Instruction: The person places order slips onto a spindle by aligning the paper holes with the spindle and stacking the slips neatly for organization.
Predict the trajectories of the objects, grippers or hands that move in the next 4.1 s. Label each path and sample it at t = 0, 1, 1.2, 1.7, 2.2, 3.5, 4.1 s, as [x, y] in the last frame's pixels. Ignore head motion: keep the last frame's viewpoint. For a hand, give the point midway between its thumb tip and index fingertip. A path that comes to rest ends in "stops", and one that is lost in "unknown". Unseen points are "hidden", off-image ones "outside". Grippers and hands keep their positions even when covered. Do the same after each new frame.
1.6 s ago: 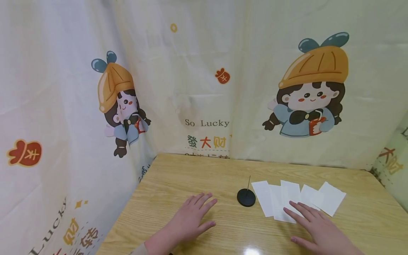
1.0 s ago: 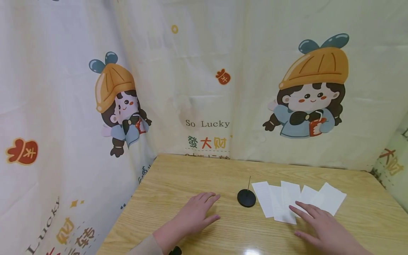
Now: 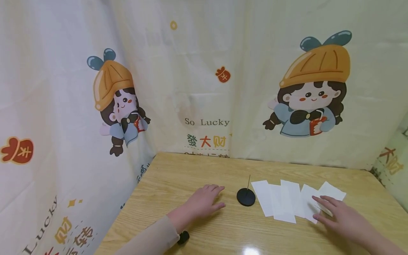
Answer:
left hand: [225, 198] [236, 195] [237, 195] [239, 195] [241, 196] [244, 199] [245, 199]
right hand: [316, 211] [332, 199] [335, 197] [339, 196] [341, 194] [341, 199] [341, 199]

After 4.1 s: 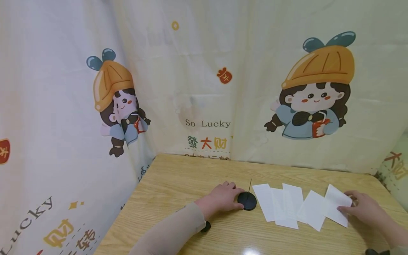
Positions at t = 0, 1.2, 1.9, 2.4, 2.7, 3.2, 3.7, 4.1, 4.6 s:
white paper order slip: [337, 205] [339, 201] [319, 193] [288, 196] [278, 196] [271, 197] [267, 199] stops
left hand: [245, 202] [245, 202] [245, 202] [245, 203] [245, 203] [245, 203] [242, 201] [241, 201] [244, 189]
right hand: [345, 203] [354, 187] [331, 179] [298, 183] [285, 182] [278, 181] [275, 183] stops

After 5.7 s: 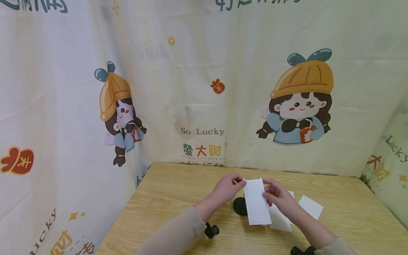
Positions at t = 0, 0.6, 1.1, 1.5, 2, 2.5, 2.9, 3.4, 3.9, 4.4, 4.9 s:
white paper order slip: [257, 202] [256, 202] [257, 203] [257, 203] [257, 203] [256, 204] [256, 205] [256, 205] [256, 210] [254, 214] [255, 218]
left hand: [246, 185] [247, 184] [248, 185] [248, 185] [247, 184] [246, 184] [246, 184] [245, 186] [245, 191] [244, 194] [243, 199]
right hand: [263, 189] [262, 191] [263, 191] [263, 191] [263, 191] [263, 192] [262, 195] [261, 197] [262, 202] [262, 208] [262, 211]

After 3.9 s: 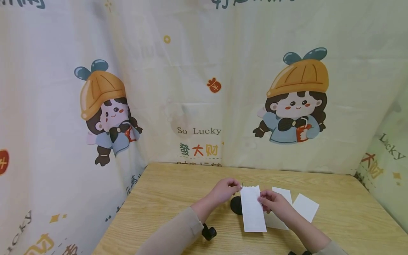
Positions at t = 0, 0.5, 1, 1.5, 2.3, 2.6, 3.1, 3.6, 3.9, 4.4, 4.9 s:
white paper order slip: [253, 209] [251, 213] [252, 217] [252, 221] stops
left hand: [242, 190] [241, 193] [240, 199] [239, 203] [238, 205] [237, 205] [237, 205] [236, 208] stops
right hand: [259, 201] [259, 207] [259, 210] [260, 213] [260, 217] [259, 217] [263, 214] [277, 208] [289, 206] [304, 204] [313, 205]

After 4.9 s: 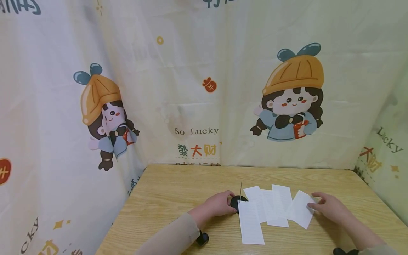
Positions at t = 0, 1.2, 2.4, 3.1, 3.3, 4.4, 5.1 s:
white paper order slip: [302, 210] [302, 209] [305, 214] [304, 210] [303, 209] [285, 207] [273, 209]
right hand: [312, 202] [313, 205] [314, 203] [315, 196] [315, 195] [290, 185] [273, 186]

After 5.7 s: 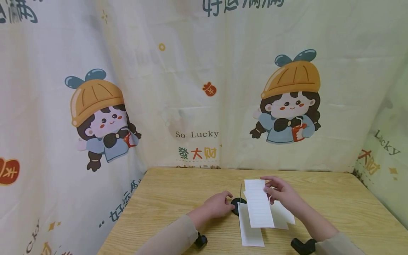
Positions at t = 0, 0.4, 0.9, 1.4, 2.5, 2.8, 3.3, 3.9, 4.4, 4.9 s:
left hand: [234, 205] [236, 192] [240, 185] stops
right hand: [263, 185] [261, 185] [259, 185] [258, 185] [257, 184] [257, 184] [257, 185] [259, 187] [258, 189] [257, 191]

